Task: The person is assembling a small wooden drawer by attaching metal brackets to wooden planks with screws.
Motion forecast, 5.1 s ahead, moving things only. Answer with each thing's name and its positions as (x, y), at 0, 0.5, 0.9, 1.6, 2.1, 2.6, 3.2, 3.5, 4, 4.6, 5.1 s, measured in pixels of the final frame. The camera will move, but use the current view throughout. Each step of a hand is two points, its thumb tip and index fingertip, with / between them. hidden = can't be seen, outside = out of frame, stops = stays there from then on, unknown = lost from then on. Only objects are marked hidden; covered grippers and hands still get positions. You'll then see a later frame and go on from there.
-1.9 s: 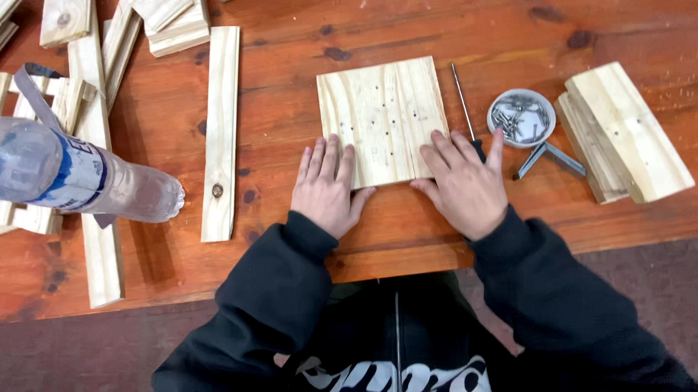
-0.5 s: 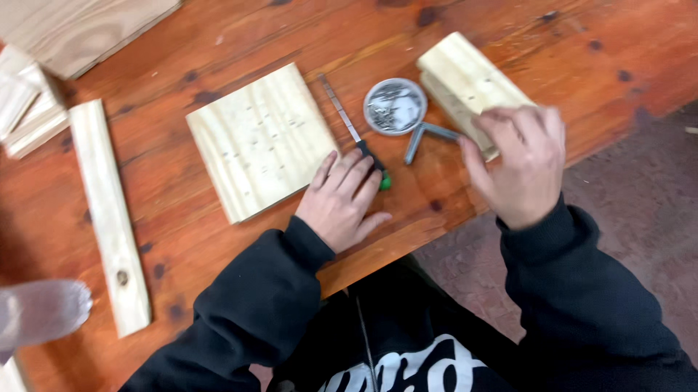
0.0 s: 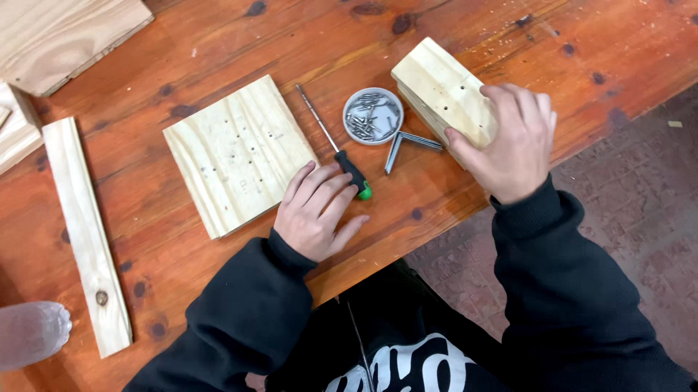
short wooden plank with drilled holes: (449, 96) (255, 239) (267, 256) (295, 249) (282, 254) (288, 272) (295, 257) (300, 257) (270, 263) stops
metal L-bracket: (399, 135) (399, 135) (399, 135) (400, 136) (368, 156) (281, 258) (304, 248) (304, 244) (285, 250) (289, 250) (291, 251)
left hand: (368, 216)/(357, 187) (187, 235)/(182, 211) (263, 279)/(248, 248) (285, 280)/(279, 231) (283, 298)/(270, 222) (276, 301)/(269, 257) (278, 260)/(270, 235) (271, 245)/(267, 223) (257, 260)/(258, 244) (273, 281)/(264, 259) (273, 280)/(267, 258)
right hand: (451, 131)/(484, 92) (294, 264)/(288, 228) (306, 266)/(290, 241) (418, 143)/(416, 135) (382, 143)/(385, 150) (286, 238)/(278, 235) (317, 247)/(302, 233) (318, 245)/(308, 232) (302, 249)/(292, 238) (300, 246)/(295, 237) (302, 245)/(296, 234)

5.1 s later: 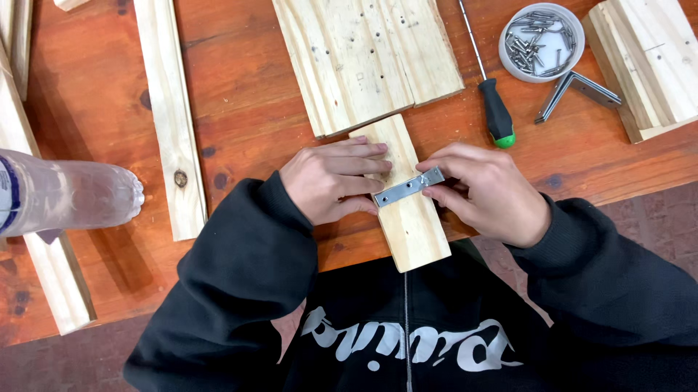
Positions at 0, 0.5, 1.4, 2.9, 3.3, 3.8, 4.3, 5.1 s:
short wooden plank with drilled holes: (400, 194) (413, 196) (419, 193) (406, 193) (405, 194) (406, 194) stops
metal L-bracket: (412, 186) (421, 187) (431, 182) (420, 185) (423, 185) (424, 184) stops
black and green screwdriver: (487, 85) (487, 85) (487, 85) (487, 85) (487, 85) (487, 85) (487, 85) (586, 39)
small silver screw: hidden hidden (451, 145) (434, 171) (419, 183) (409, 188) (416, 185) (416, 185)
left hand: (387, 213)/(385, 187) (394, 213)/(403, 183) (409, 194)/(409, 147) (409, 205)/(409, 188) (405, 209)/(403, 198) (404, 211)/(400, 197) (407, 211)/(398, 197) (412, 219)/(416, 192)
right hand: (428, 183)/(422, 168) (531, 108)/(536, 79) (459, 143)/(452, 119) (430, 177)/(433, 119) (424, 184)/(426, 113) (412, 192)/(408, 136) (416, 198)/(418, 137) (622, 54)/outside

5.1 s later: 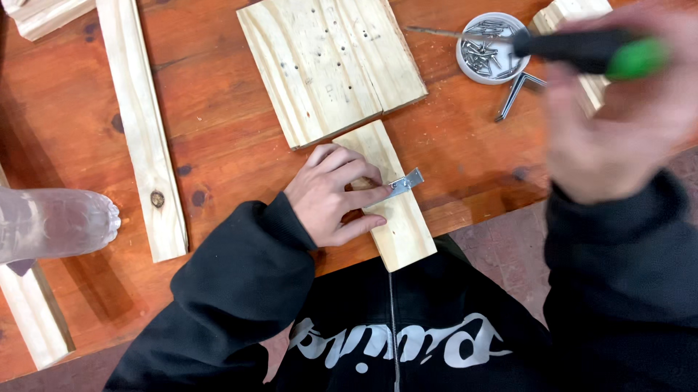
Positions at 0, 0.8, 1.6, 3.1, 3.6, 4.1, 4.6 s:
black and green screwdriver: (523, 42) (467, 140) (403, 111) (428, 148) (429, 157) (429, 165) (413, 143)
left hand: (388, 219)/(390, 193) (386, 214)/(391, 191) (388, 214)/(391, 193) (388, 212)/(392, 191) (388, 211)/(392, 189) (389, 235)/(392, 193) (382, 242)/(385, 187)
right hand: (553, 54)/(609, 22) (497, 130)/(556, 16) (386, 115)/(418, 27) (427, 190)/(467, 95) (460, 180)/(478, 117) (451, 178)/(459, 129) (393, 166)/(432, 101)

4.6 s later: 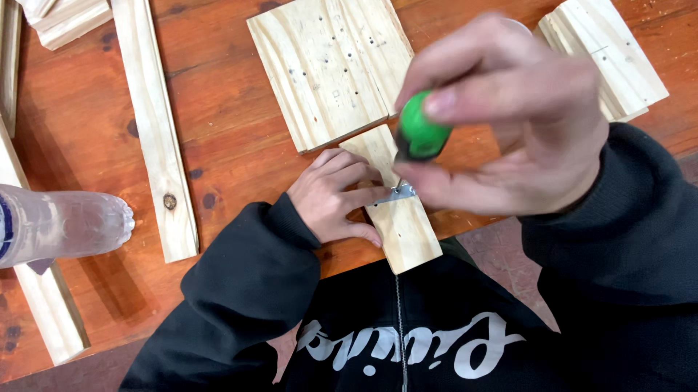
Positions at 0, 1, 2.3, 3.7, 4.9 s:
short wooden plank with drilled holes: (392, 199) (392, 199) (434, 178) stops
metal L-bracket: (397, 193) (402, 191) (449, 169) hidden (449, 174)
black and green screwdriver: (410, 150) (468, 119) (465, 133) (465, 133) (576, 128)
small silver screw: (396, 189) (441, 174) stops
left hand: (385, 246)/(389, 192) (386, 234)/(380, 192) (411, 197)/(415, 182) (410, 201)/(411, 179) (411, 213)/(416, 191)
right hand: (393, 172)/(428, 111) (481, 104)/(542, 25) (487, 49)/(485, 49) (433, 156)/(436, 178) (649, 128)/(643, 79)

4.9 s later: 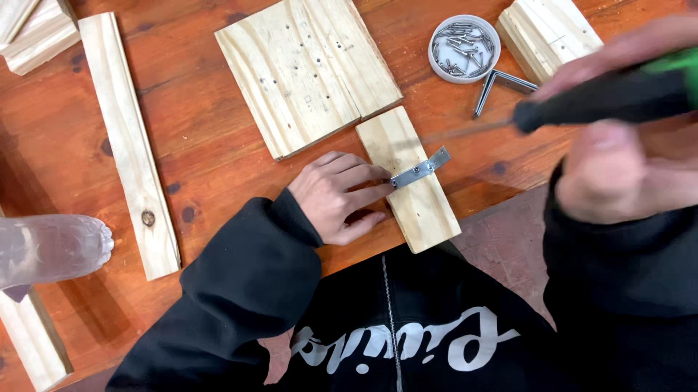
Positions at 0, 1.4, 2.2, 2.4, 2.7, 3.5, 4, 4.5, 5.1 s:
black and green screwdriver: (528, 115) (456, 139) (451, 144) (446, 144) (450, 144) (439, 138) (432, 145) (431, 137) (449, 119)
right hand: (592, 110)/(585, 65) (499, 131)/(542, 69) (476, 140)/(497, 72) (470, 136)/(481, 77) (468, 141)/(479, 83) (434, 135)/(461, 68) (436, 169)/(456, 107) (415, 160)/(478, 70) (425, 120)/(528, 48)

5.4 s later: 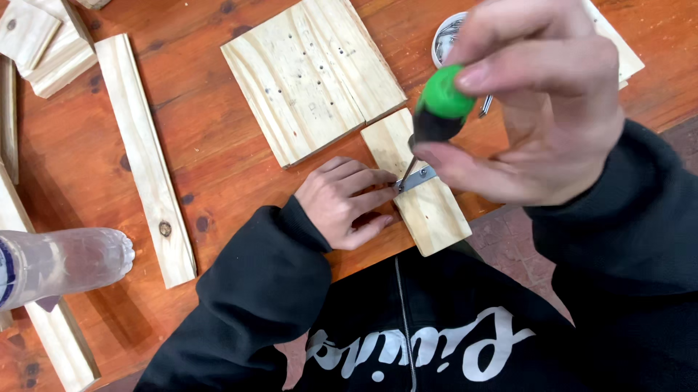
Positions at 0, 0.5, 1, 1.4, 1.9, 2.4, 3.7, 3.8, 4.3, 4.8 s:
short wooden plank with drilled holes: (417, 182) (419, 185) (419, 185) (418, 187) (420, 187) (417, 190) (386, 116) (387, 102) (386, 108) (430, 85)
metal L-bracket: (422, 176) (421, 179) (425, 177) (418, 184) (434, 175) (418, 173) (348, 116) (347, 112) (357, 121) (415, 93)
black and green screwdriver: (422, 139) (437, 148) (422, 145) (428, 156) (533, 73) (449, 104) (376, 57) stops
small silver screw: (423, 173) (423, 173) (423, 173) (423, 173) (423, 173) (417, 177) (350, 131) (353, 123) (360, 125) hidden
left hand: (395, 214)/(396, 193) (396, 217)/(397, 194) (397, 218)/(398, 194) (398, 218)/(398, 195) (397, 192)/(409, 186) (409, 208)/(400, 192) (371, 177)/(352, 147) (376, 178)/(357, 145) (376, 173)/(357, 133) (348, 150)/(315, 107)
right hand: (416, 148)/(474, 81) (423, 151)/(498, 96) (422, 140)/(466, 74) (413, 174)/(460, 107) (572, 60)/outside (459, 137)/(486, 137) (385, 160)/(384, 139) (403, 119)/(386, 115) (392, 122)/(384, 97) (461, 83)/(451, 41)

